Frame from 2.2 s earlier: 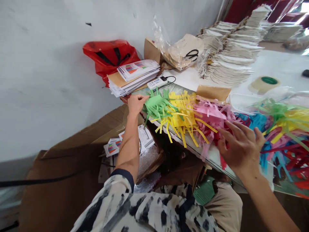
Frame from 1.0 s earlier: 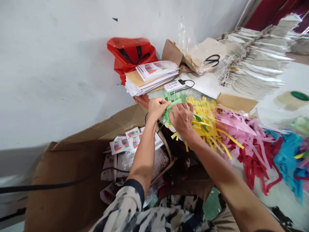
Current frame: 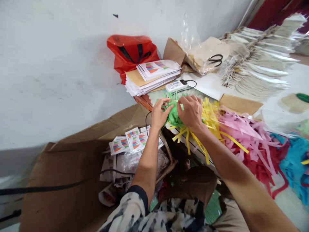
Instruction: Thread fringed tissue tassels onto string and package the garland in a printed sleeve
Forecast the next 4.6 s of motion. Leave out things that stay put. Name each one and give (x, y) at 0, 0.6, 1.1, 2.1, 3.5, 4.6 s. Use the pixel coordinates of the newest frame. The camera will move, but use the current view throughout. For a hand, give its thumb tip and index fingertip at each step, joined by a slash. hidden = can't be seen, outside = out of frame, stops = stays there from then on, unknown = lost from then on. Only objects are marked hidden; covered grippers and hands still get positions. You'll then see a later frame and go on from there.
green fringed tissue tassel: (174, 111) (222, 78) (243, 119) (289, 211) (291, 207) (287, 208)
left hand: (173, 105)/(171, 99) (172, 107)/(167, 96) (208, 98)/(205, 84) (270, 215)/(276, 217) (286, 211)/(286, 213) (284, 231)/(284, 220)
right hand: (179, 103)/(178, 105) (257, 49)/(252, 57) unknown

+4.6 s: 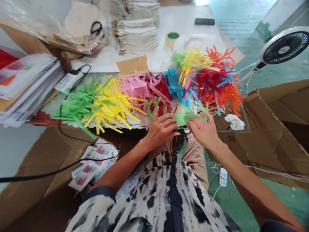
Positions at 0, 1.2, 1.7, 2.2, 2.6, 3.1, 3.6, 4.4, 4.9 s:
green fringed tissue tassel: (182, 118) (185, 122) (177, 123) (185, 121) (183, 121) (183, 120) (181, 120) (182, 125) (183, 124)
left hand: (178, 132)/(179, 127) (177, 131)/(183, 129) (157, 116)/(156, 114) (178, 123)/(176, 123) (174, 118)/(171, 120) (176, 117)/(177, 113) (157, 116)/(162, 117) (177, 130)/(180, 128) (176, 122)/(172, 122)
right hand: (189, 123)/(188, 125) (185, 139)/(184, 122) (190, 132)/(189, 120) (194, 126)/(192, 125) (192, 120)/(195, 123) (191, 121)/(191, 118) (201, 132)/(193, 122) (190, 131)/(184, 127) (192, 124)/(193, 126)

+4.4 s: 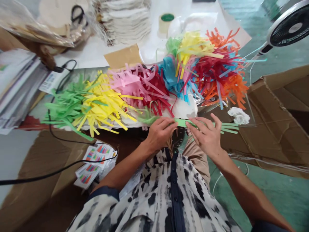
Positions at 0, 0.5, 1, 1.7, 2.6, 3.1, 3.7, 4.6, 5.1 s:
green fringed tissue tassel: (181, 122) (182, 121) (183, 121) (185, 122) (181, 122) (181, 123) (183, 122) (178, 131) (183, 139)
left hand: (176, 129)/(179, 126) (174, 119)/(170, 120) (180, 122)/(181, 122) (181, 126)/(182, 125) (176, 124)/(174, 123) (175, 121)/(171, 121) (174, 123)/(179, 123) (194, 125)/(192, 121) (193, 122)/(188, 124)
right hand: (191, 128)/(184, 125) (191, 121)/(193, 123) (189, 124)/(184, 122) (195, 129)/(191, 124) (187, 123)/(186, 122) (189, 121)/(190, 122) (190, 124)/(185, 120) (203, 117)/(196, 113) (192, 115)/(191, 116)

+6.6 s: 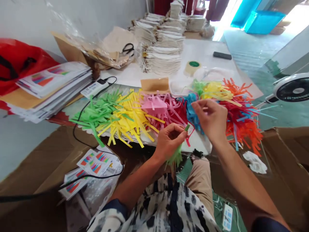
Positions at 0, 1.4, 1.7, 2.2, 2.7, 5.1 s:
green fringed tissue tassel: (177, 151) (179, 146) (185, 156) (194, 169) (200, 174) hidden
left hand: (190, 133)/(186, 136) (192, 145)/(191, 143) (201, 155)/(201, 154) (212, 170)/(213, 169) (220, 178)/(218, 176) (113, 216)/(110, 214)
right hand: (193, 105)/(191, 108) (195, 142)/(195, 140) (203, 153)/(202, 151) (213, 168)/(213, 163) (222, 177)/(221, 174) (156, 171)/(153, 169)

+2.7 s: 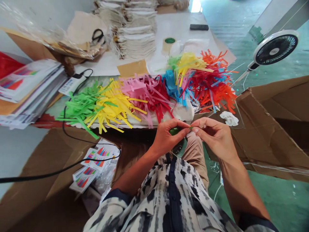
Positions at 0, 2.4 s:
left hand: (191, 130)/(190, 129) (119, 188)/(116, 187)
right hand: (192, 128)/(192, 127) (146, 143)/(143, 143)

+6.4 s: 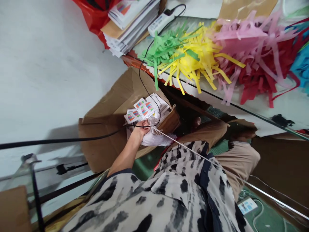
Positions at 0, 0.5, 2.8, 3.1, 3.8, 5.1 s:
length of white string: (180, 145) (169, 140) hidden (241, 147) (261, 163) outside

